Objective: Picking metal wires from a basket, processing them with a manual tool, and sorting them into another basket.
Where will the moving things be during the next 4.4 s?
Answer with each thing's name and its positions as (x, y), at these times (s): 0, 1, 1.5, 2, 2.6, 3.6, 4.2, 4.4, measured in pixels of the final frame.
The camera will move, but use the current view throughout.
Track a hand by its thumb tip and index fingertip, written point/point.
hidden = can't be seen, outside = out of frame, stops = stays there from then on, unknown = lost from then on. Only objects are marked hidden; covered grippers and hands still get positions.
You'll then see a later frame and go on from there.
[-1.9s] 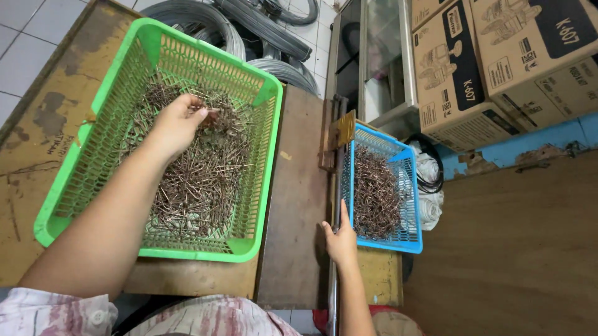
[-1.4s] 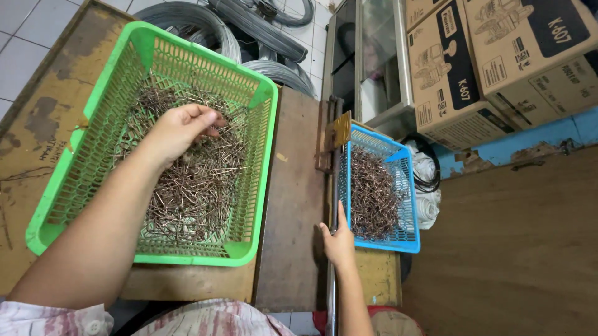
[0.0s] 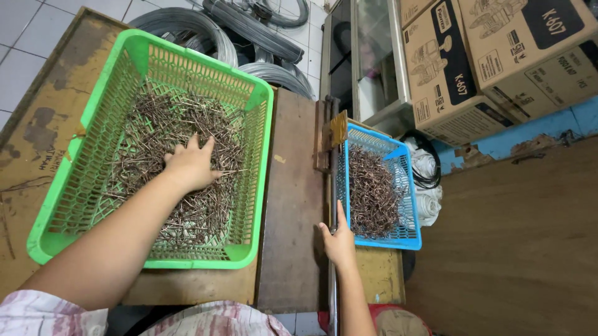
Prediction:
long metal tool lever: (334, 211) (334, 210) (332, 214) (332, 212) (331, 209) (333, 210) (348, 214) (355, 207)
left hand: (220, 175)/(210, 140) (198, 123)/(206, 123) (208, 148)/(203, 135) (198, 132)/(195, 129) (238, 159)/(225, 171) (174, 173)/(174, 172) (298, 152)/(299, 145) (294, 148)/(296, 141)
right hand: (321, 226)/(338, 201) (321, 228)/(338, 203) (319, 228)/(337, 203) (320, 229)/(337, 204) (319, 227)/(337, 202) (322, 227)/(341, 201) (335, 226)/(350, 198) (342, 224)/(356, 193)

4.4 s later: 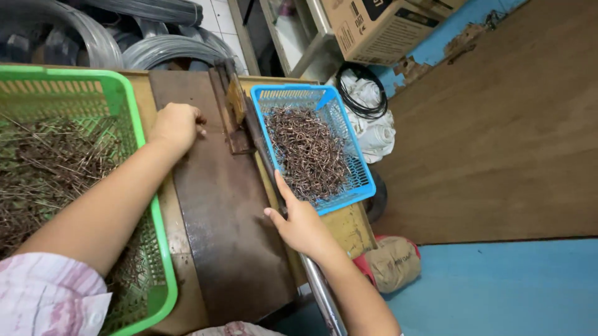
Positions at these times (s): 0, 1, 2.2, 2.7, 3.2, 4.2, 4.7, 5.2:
long metal tool lever: (278, 189) (276, 185) (270, 191) (269, 189) (272, 194) (265, 186) (264, 185) (265, 193)
short copper-colored wire pieces: (209, 124) (226, 119) (241, 116) (240, 116) hidden hidden hidden hidden
left hand: (205, 133)/(204, 124) (219, 124)/(220, 116) (231, 124)/(233, 119) (231, 124)/(234, 120) (233, 119)/(218, 87) (315, 187)/(312, 162) (312, 191)/(299, 177) (309, 195)/(301, 180)
right hand: (267, 214)/(275, 170) (267, 213)/(274, 168) (267, 216)/(271, 179) (266, 215)/(270, 180) (264, 218)/(275, 205) (263, 220)/(273, 216) (266, 216)/(271, 223) (266, 215)/(275, 226)

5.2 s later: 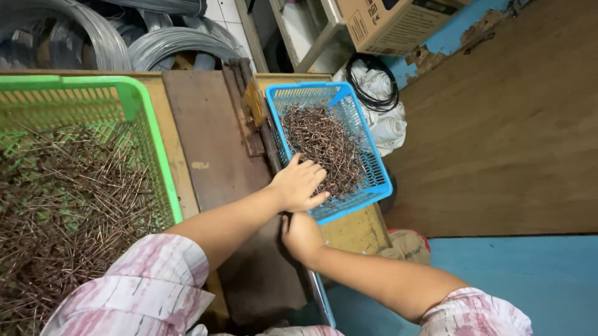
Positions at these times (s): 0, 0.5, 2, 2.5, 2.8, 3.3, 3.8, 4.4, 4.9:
long metal tool lever: (282, 193) (286, 196) (285, 196) (287, 196) (286, 193) (285, 195) (303, 194) (300, 193) (288, 189)
short copper-colored wire pieces: hidden hidden hidden hidden (248, 120) (247, 121) (246, 123) (241, 144) (272, 131)
left hand: (328, 196)/(319, 180) (329, 197)/(318, 181) (326, 195)/(320, 180) (247, 130)/(232, 110) (242, 123)/(240, 119) (242, 122)/(240, 119) (240, 124)/(240, 121) (234, 144)/(233, 140) (267, 142)/(265, 135)
right hand: (283, 215)/(292, 225) (277, 215)/(290, 224) (279, 213)/(290, 221) (283, 222)/(289, 185) (285, 220)/(286, 184) (285, 221)/(285, 184) (296, 216)/(298, 171) (294, 217)/(297, 178) (284, 220)/(288, 184)

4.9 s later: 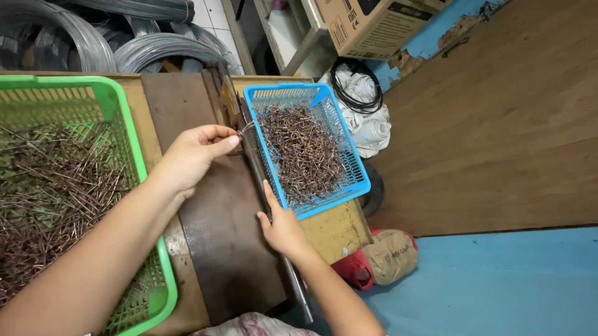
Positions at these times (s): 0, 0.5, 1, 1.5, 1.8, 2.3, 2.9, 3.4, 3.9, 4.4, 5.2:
short copper-colored wire pieces: hidden hidden hidden hidden hidden hidden hidden hidden hidden (40, 154) (80, 167)
left hand: (239, 139)/(238, 132) (238, 140)/(242, 137) (237, 158)/(235, 115) (169, 179)/(163, 164) (110, 187)/(93, 174) (128, 201)/(79, 168) (91, 208)/(81, 174) (88, 203)/(71, 183) (66, 175)/(63, 190) (27, 162)/(39, 145) (72, 168)/(84, 159)

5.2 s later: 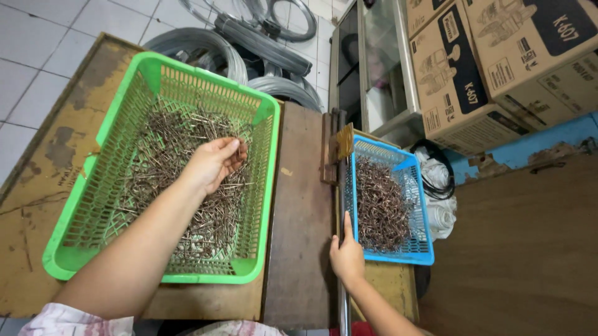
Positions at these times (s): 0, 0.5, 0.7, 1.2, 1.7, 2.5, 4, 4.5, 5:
long metal tool lever: (343, 221) (341, 219) (342, 220) (341, 220) (341, 219) (340, 220) (357, 213) (350, 210) (345, 211)
short copper-colored wire pieces: (240, 147) (243, 147) (244, 148) (246, 148) (246, 148) (276, 159) (327, 155) stops
left hand: (237, 145)/(243, 142) (242, 148)/(247, 144) (243, 149)/(246, 145) (244, 151)/(247, 145) (246, 152)/(247, 147) (271, 163)/(274, 156) (320, 156)/(323, 153) (321, 157)/(323, 153) (321, 163)/(326, 142)
right hand: (336, 238)/(349, 211) (336, 237)/(348, 210) (335, 237)/(348, 210) (335, 237)/(348, 210) (335, 237)/(348, 210) (328, 239)/(346, 210) (345, 233)/(358, 203) (340, 233)/(352, 205) (337, 233)/(350, 206)

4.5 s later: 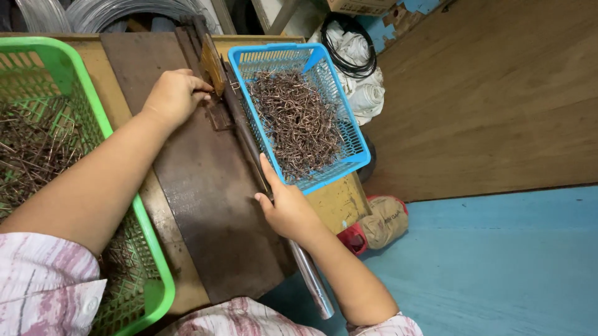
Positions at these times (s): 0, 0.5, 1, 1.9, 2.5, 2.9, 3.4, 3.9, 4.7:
left hand: (210, 95)/(210, 88) (210, 106)/(203, 74) (306, 166)/(309, 136) (310, 163)/(304, 135) (310, 163)/(308, 137) (307, 163)/(309, 132) (307, 163)/(309, 134) (307, 165)/(306, 137) (208, 94)/(203, 90)
right hand: (258, 199)/(261, 156) (258, 196)/(261, 155) (256, 196)/(271, 190) (257, 195)/(268, 187) (258, 196)/(265, 183) (261, 193)/(266, 188) (263, 192)/(270, 187) (261, 189)/(272, 193) (260, 199)/(268, 160)

